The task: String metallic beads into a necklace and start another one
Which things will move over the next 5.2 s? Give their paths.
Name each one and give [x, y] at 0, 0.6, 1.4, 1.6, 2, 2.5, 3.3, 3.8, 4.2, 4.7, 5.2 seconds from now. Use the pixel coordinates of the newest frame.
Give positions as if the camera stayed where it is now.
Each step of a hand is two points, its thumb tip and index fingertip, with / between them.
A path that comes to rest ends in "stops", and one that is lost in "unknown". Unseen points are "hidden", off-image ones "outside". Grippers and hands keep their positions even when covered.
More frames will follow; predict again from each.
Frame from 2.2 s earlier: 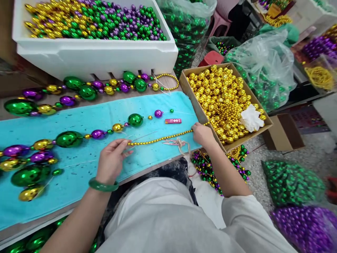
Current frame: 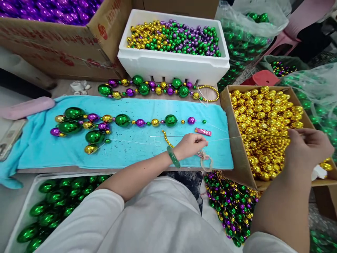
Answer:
strand of small gold beads: [167, 140] [165, 138] [186, 139] [186, 139] [186, 139] [186, 139] [186, 139] [171, 141] stops
thin white thread: [245, 137] [206, 139] [216, 136] [219, 135] [225, 135] [213, 141] stops
left hand: [208, 143]/[205, 149] [203, 140]/[203, 145] [152, 141]/[150, 138] [149, 140]/[149, 136] [140, 130]/[141, 131] [124, 142]/[122, 144] [134, 145]/[135, 140] [140, 144]/[142, 142] [146, 145]/[148, 140] [140, 143]/[142, 142] [144, 145]/[144, 140]
right hand: [288, 129]/[290, 130] [202, 143]/[198, 136] unknown

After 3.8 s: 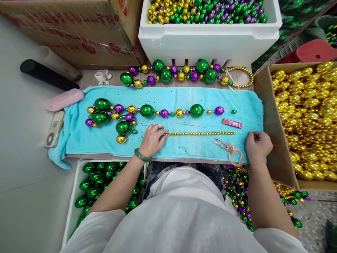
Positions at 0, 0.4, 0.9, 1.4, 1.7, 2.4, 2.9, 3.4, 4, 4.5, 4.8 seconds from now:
strand of small gold beads: [199, 134] [201, 134] [200, 133] [200, 133] [204, 134] [206, 133] [200, 133] [200, 133] [206, 133] [211, 133] [200, 134]
left hand: [166, 136]/[167, 133] [172, 136]/[173, 131] [165, 135]/[167, 133] [169, 136]/[169, 131] [177, 135]/[178, 132] [180, 135]/[181, 134] [187, 135]/[187, 133] [193, 135]/[193, 133] [199, 135]/[198, 134] [204, 136]/[204, 133] [198, 136]/[198, 132]

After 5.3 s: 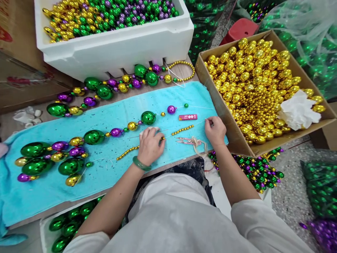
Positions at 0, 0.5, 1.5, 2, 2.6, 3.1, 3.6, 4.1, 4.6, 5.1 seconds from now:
strand of small gold beads: [162, 138] [146, 144] [142, 144] [142, 145] [146, 144] [134, 149] [134, 149] [134, 149] [134, 149] [141, 145]
small thread snips: [190, 141] [190, 141] [190, 141] [190, 141] [190, 141] [190, 141] [190, 141] [190, 141] [186, 141] [204, 142]
thin white thread: [200, 123] [200, 123] [199, 124] [198, 123] [199, 122] [192, 123] [210, 125] [182, 134] [195, 129] [204, 124]
left hand: [165, 140]/[164, 138] [173, 135]/[173, 133] [177, 135]/[176, 130] [177, 133]/[177, 131] [191, 129]/[190, 128] [181, 124]/[181, 128] [176, 134]/[176, 138] [175, 136]/[175, 138] [167, 135]/[168, 133] [189, 132]/[188, 133]
right hand: [207, 120]/[207, 123] [207, 120]/[207, 123] [207, 120]/[206, 123] [207, 120]/[206, 123] [206, 123]/[203, 118] [208, 122]/[206, 125] [253, 111]/[250, 112] [196, 129]/[190, 124] [191, 145]/[191, 142] [207, 146]/[208, 147]

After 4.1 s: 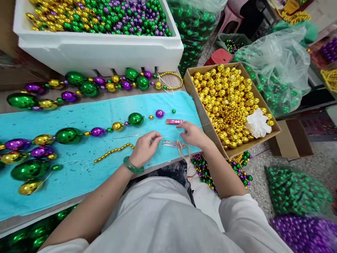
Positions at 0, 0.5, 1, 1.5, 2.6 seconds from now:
strand of small gold beads: [117, 150] [117, 149] [125, 146] stops
small thread snips: [174, 144] [171, 144] [188, 145] [182, 142] [180, 138]
thin white thread: [167, 137] [180, 133] [188, 129] [190, 127] [177, 134]
left hand: [161, 138]/[161, 140] [153, 137]/[155, 135] [175, 135]/[173, 136] [174, 131]/[175, 133] [174, 136]/[176, 138]
right hand: [181, 133]/[176, 129] [175, 147]/[175, 145] [190, 148]/[191, 149] [183, 140]/[178, 145] [179, 139]/[178, 140]

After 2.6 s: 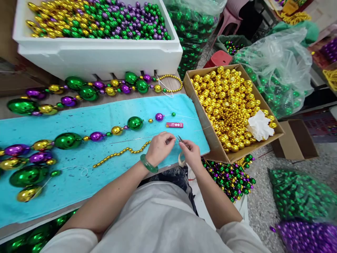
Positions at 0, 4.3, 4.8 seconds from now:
strand of small gold beads: [124, 150] [91, 165] [63, 181]
large green, purple and gold bead necklace: [61, 148] [19, 160] outside
left hand: [175, 139]/[177, 142] [16, 127]/[13, 130] outside

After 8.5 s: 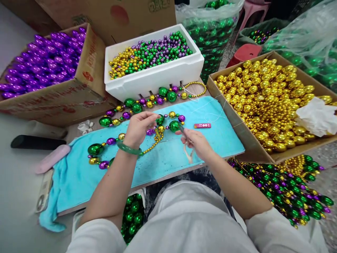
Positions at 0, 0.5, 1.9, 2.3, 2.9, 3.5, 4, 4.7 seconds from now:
strand of small gold beads: [156, 142] [162, 137] [163, 137] [157, 139] [155, 141] [147, 145] [144, 148] [147, 146]
large green, purple and gold bead necklace: [118, 139] [124, 138] [123, 137] [125, 136] [120, 138] [97, 148] [94, 151] [99, 149]
small thread snips: [185, 135] [176, 131] [191, 137] [225, 136] [218, 132] stops
thin white thread: [203, 118] [203, 115] [174, 125] [221, 106] [226, 108] hidden hidden hidden
left hand: [158, 116]/[157, 116] [170, 124]/[168, 126] [167, 125]/[165, 127] [164, 123]/[163, 126] [157, 121]/[156, 124] [139, 117]/[138, 119] [132, 116]/[131, 117] [143, 123]/[147, 122]
right hand: [183, 129]/[178, 136] [171, 124]/[171, 133] [182, 121]/[181, 128] [204, 123]/[198, 115] [240, 103]/[236, 102] [141, 126]/[142, 128] [141, 127]/[145, 127] [140, 124]/[144, 125]

